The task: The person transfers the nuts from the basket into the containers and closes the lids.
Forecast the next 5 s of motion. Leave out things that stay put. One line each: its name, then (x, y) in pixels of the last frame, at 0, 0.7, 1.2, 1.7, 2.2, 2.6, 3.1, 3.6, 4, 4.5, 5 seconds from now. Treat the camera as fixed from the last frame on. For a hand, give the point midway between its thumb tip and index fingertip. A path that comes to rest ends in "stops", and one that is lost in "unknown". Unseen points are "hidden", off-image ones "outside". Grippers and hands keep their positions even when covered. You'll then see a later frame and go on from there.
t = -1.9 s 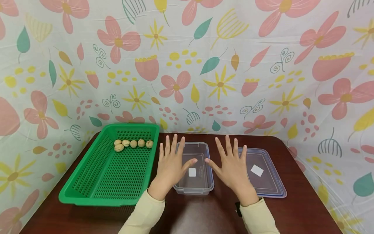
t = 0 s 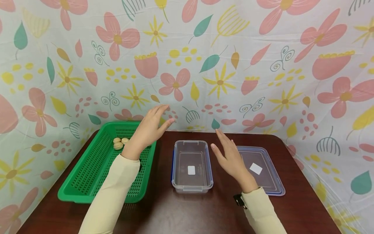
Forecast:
left hand: (178, 113) (168, 112) (159, 112) (155, 117) (152, 127) (152, 133) (154, 138) (155, 140) (156, 141) (156, 141) (152, 138)
right hand: (220, 138) (222, 142) (219, 148) (215, 154) (214, 158) stops

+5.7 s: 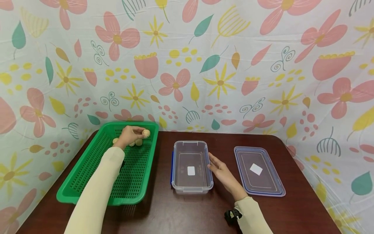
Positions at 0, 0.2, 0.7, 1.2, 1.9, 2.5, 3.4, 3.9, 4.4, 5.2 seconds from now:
light brown walnut: (146, 133) (147, 132) (150, 124) (159, 118) (180, 116) (193, 125) (199, 143) (200, 150) (201, 159) (201, 159)
left hand: (152, 132) (152, 131) (156, 124) (164, 118) (186, 116) (199, 125) (205, 143) (205, 150) (203, 143) (190, 124)

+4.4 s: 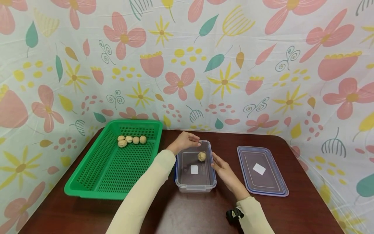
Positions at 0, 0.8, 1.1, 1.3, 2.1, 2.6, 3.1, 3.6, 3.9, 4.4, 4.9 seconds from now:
light brown walnut: (143, 140) (143, 140) (143, 140) (143, 140) (143, 140) (143, 140) (143, 140) (148, 140) (148, 139) (149, 138) (150, 133)
left hand: (206, 142) (194, 122) (185, 117) (177, 114) (158, 118) (152, 128) (148, 134) (152, 139) (153, 139) (153, 137) (154, 132)

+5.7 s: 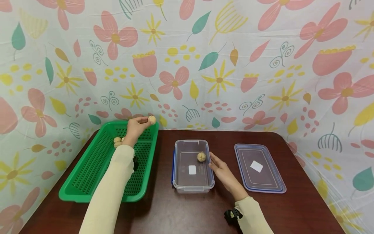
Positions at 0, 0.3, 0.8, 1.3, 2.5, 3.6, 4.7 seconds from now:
light brown walnut: (152, 120) (157, 116) (173, 114) (189, 123) (202, 167) stops
left hand: (157, 120) (163, 115) (179, 114) (195, 125) (207, 165) (197, 128) (128, 123)

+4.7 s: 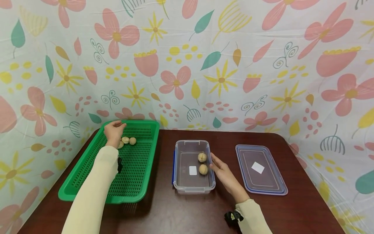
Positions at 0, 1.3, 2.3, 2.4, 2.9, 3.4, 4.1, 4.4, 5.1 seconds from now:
light brown walnut: (120, 144) (120, 145) (119, 141) (120, 140) (126, 132) (137, 124) (154, 123) (162, 124) (189, 142)
left hand: (129, 122) (122, 146) (124, 141) (124, 140) (131, 131) (142, 123) (160, 123) (168, 124) (195, 142)

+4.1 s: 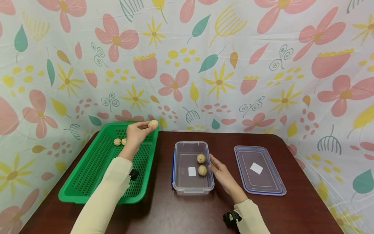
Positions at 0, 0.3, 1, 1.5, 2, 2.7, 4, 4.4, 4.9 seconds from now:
light brown walnut: (153, 124) (161, 125) (188, 143) (200, 165) (202, 174) (201, 178) stops
left hand: (159, 124) (167, 125) (194, 143) (206, 166) (208, 174) (208, 168) (160, 112) (146, 117) (138, 129)

